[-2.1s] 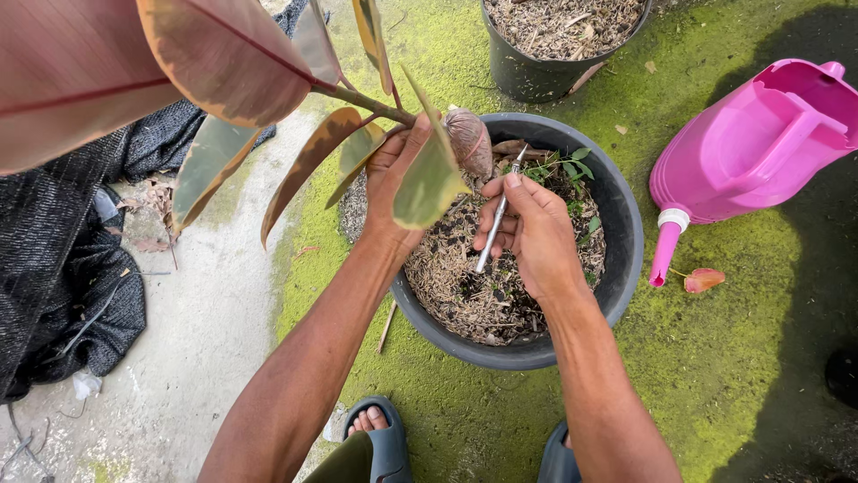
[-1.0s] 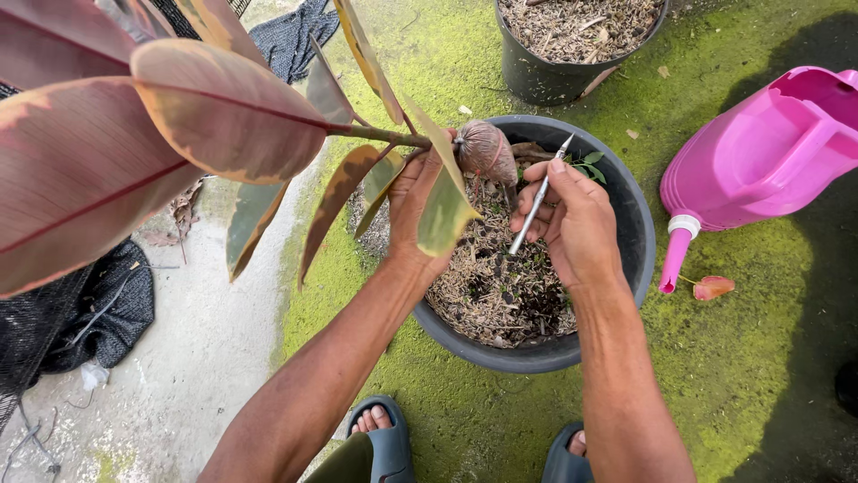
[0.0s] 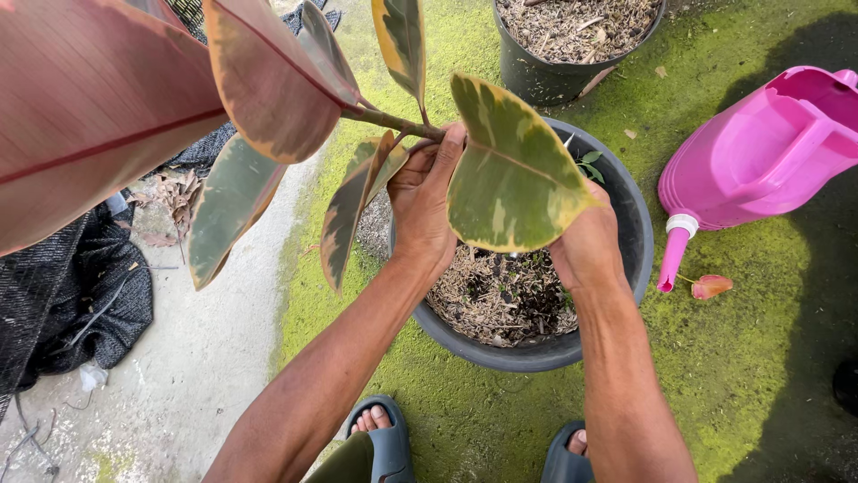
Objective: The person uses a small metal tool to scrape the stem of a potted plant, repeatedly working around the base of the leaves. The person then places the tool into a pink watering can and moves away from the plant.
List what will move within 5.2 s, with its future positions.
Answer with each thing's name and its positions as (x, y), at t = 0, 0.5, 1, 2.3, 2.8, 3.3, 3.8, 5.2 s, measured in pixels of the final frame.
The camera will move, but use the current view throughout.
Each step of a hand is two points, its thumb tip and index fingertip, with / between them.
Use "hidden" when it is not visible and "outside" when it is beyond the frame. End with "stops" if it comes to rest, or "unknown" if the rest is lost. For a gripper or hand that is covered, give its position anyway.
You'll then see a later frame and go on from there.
silver craft knife: (543, 196) (529, 205) (516, 212) (490, 220) (484, 205) (484, 196) (460, 202) (431, 200)
variegated rubber plant cutting: (315, 114) (320, 101) (352, 93) (314, 69) (323, 55) (324, 62) (332, 57) (334, 52)
left hand: (453, 140)/(458, 131) (447, 129)/(451, 124) (469, 125)/(467, 129) (426, 105)/(432, 100) (420, 91)/(432, 89) (424, 95)/(432, 92) (417, 99)/(425, 93) (419, 88)/(432, 100)
right hand: (553, 179)/(532, 167) (540, 170)/(520, 186) (526, 189)/(508, 194) (496, 179)/(470, 200) (486, 161)/(454, 183) (478, 155)/(456, 182) (460, 162)/(446, 184) (444, 156)/(429, 179)

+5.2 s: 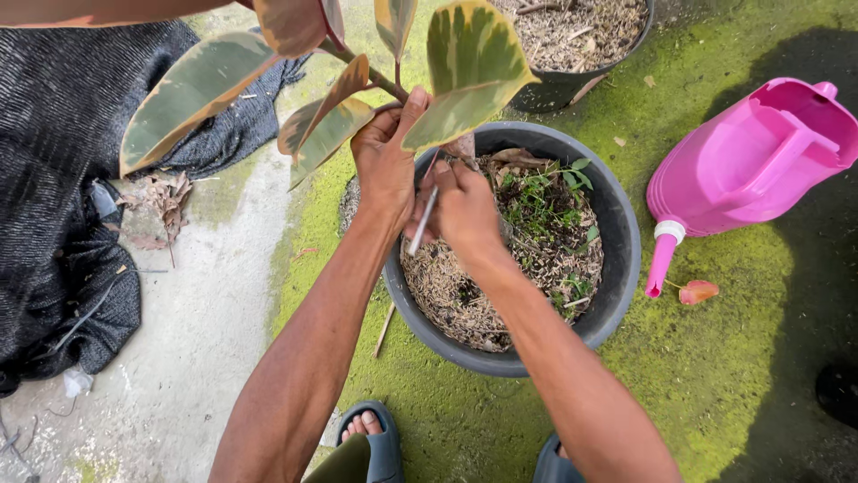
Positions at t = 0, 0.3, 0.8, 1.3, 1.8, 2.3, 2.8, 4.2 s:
silver craft knife: (429, 207) (431, 208) (449, 208) (456, 202) (447, 206) (477, 219) (512, 217) (490, 247)
variegated rubber plant cutting: (335, 60) (333, 63) (336, 64) (319, 76) (307, 77) (321, 68) (496, 39) (442, 47)
left hand: (418, 96)/(431, 109) (416, 96)/(430, 109) (420, 97)/(433, 110) (412, 98)/(427, 114) (411, 112)/(417, 105) (425, 106)/(433, 106) (515, 76)/(496, 100) (485, 68)/(470, 98)
right hand: (443, 164)/(428, 186) (443, 156)/(426, 183) (453, 163)/(441, 186) (454, 157)/(445, 183) (455, 164)/(440, 186) (487, 177)/(469, 201) (524, 181)/(503, 202) (494, 212)/(474, 235)

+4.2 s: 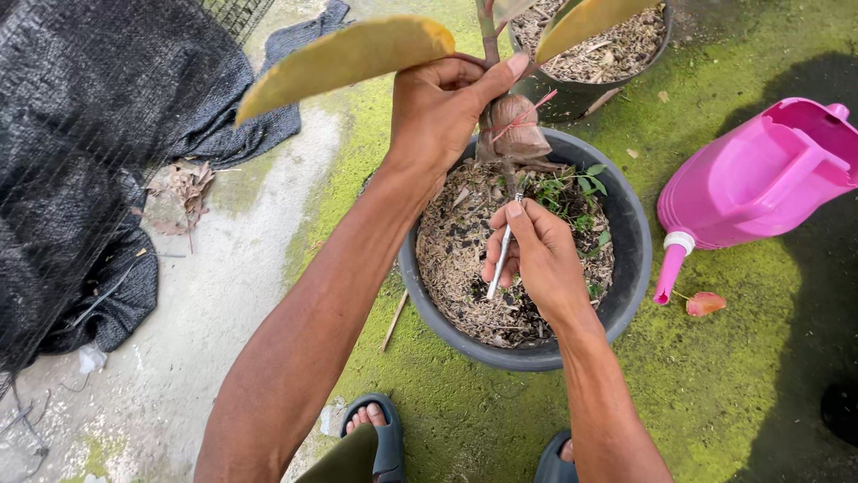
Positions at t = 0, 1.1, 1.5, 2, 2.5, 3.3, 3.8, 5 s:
silver craft knife: (508, 239) (485, 259) (437, 259) (391, 291) (372, 292) (366, 269) (375, 230) (613, 137)
variegated rubber plant cutting: (485, 40) (416, 60) (357, 100) (329, 150) (324, 188) (294, 204) (268, 214) (268, 214)
pink watering can: (756, 177) (756, 177) (756, 177) (756, 177) (756, 177) (756, 177) (756, 177) (738, 157)
left hand: (519, 66)/(501, 94) (453, 102)/(451, 120) (383, 142)/(377, 166) (351, 207)/(346, 228) (350, 247)/(349, 253) (315, 242)/(326, 259) (374, 245)/(383, 241) (619, 152)/(628, 154)
right hand: (515, 206)/(493, 227) (487, 225)/(470, 248) (433, 229)/(423, 254) (382, 260)/(378, 280) (361, 270)/(359, 282) (357, 263)/(351, 260) (379, 257)/(362, 209) (726, 179)/(754, 192)

